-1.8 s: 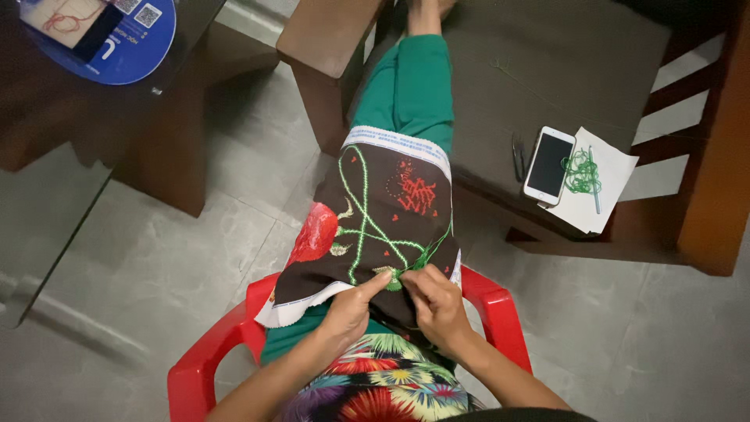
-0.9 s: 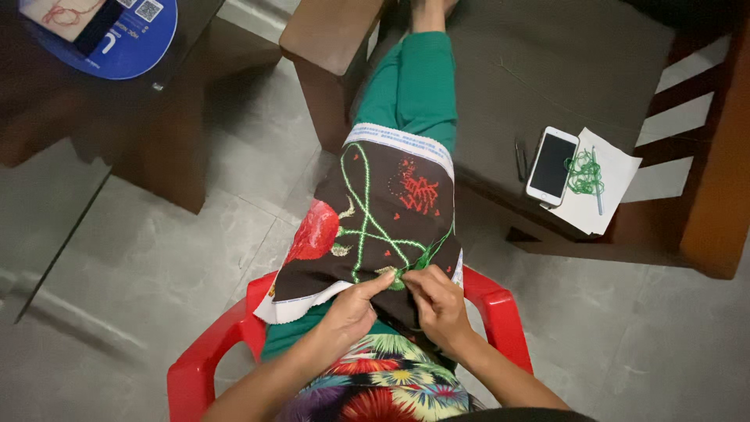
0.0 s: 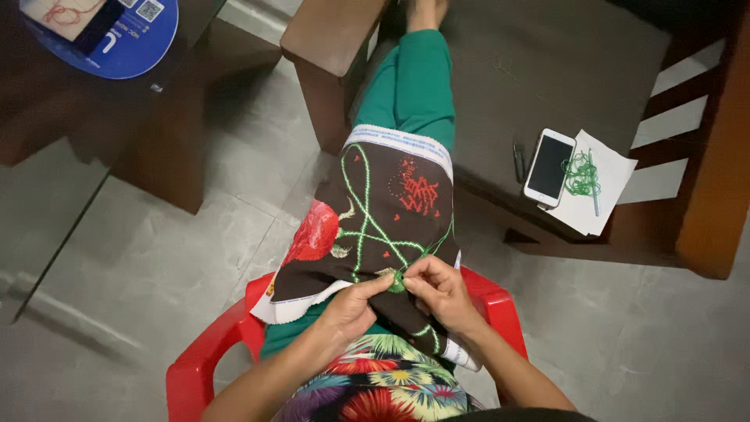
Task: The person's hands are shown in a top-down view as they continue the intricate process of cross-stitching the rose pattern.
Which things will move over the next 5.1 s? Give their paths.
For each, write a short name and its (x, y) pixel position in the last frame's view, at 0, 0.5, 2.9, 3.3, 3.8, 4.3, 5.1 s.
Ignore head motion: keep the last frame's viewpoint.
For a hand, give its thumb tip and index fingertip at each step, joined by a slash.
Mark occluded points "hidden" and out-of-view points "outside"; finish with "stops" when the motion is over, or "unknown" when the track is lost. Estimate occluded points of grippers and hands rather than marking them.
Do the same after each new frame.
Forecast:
needle with green thread: (402, 277) (406, 280) hidden (392, 279) (391, 293) (409, 274) (396, 278)

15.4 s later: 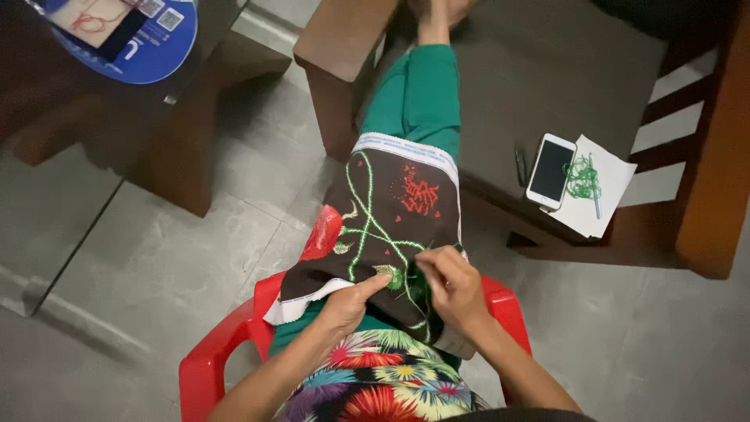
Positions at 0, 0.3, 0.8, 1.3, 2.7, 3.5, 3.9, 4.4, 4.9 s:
needle with green thread: (414, 258) (391, 272) (386, 274) (386, 270) hidden (399, 289) (394, 291) (414, 279) (404, 279)
right hand: (420, 267)/(414, 261) (401, 279)/(395, 274) (397, 282)/(393, 272) (389, 280)/(392, 274) (712, 243)/(700, 212) (407, 291)/(403, 292) (404, 299)/(397, 292) (424, 284)/(420, 283) (412, 290)/(408, 282)

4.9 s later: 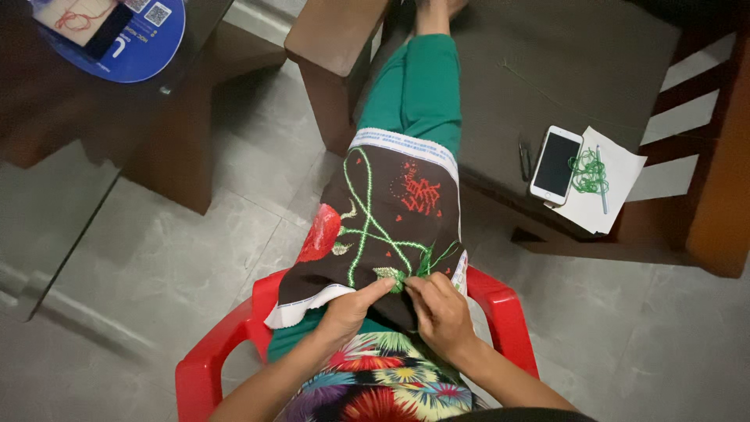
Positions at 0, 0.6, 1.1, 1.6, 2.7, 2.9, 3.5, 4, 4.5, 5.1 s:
left hand: (393, 280)/(397, 272) (394, 278)/(396, 261) (394, 280)/(398, 272) (393, 279)/(398, 268) (393, 278)/(397, 271) (394, 278)/(397, 266) (393, 279)/(395, 266) (395, 279)/(398, 270) (391, 277)/(391, 262) (308, 323)/(316, 323)
right hand: (411, 291)/(407, 283) (419, 285)/(409, 281) (421, 282)/(411, 278) (425, 284)/(410, 279) (421, 287)/(413, 280) (421, 284)/(411, 279) (421, 281)/(411, 278) (420, 280)/(412, 277) (421, 281)/(416, 278) (400, 307)/(399, 313)

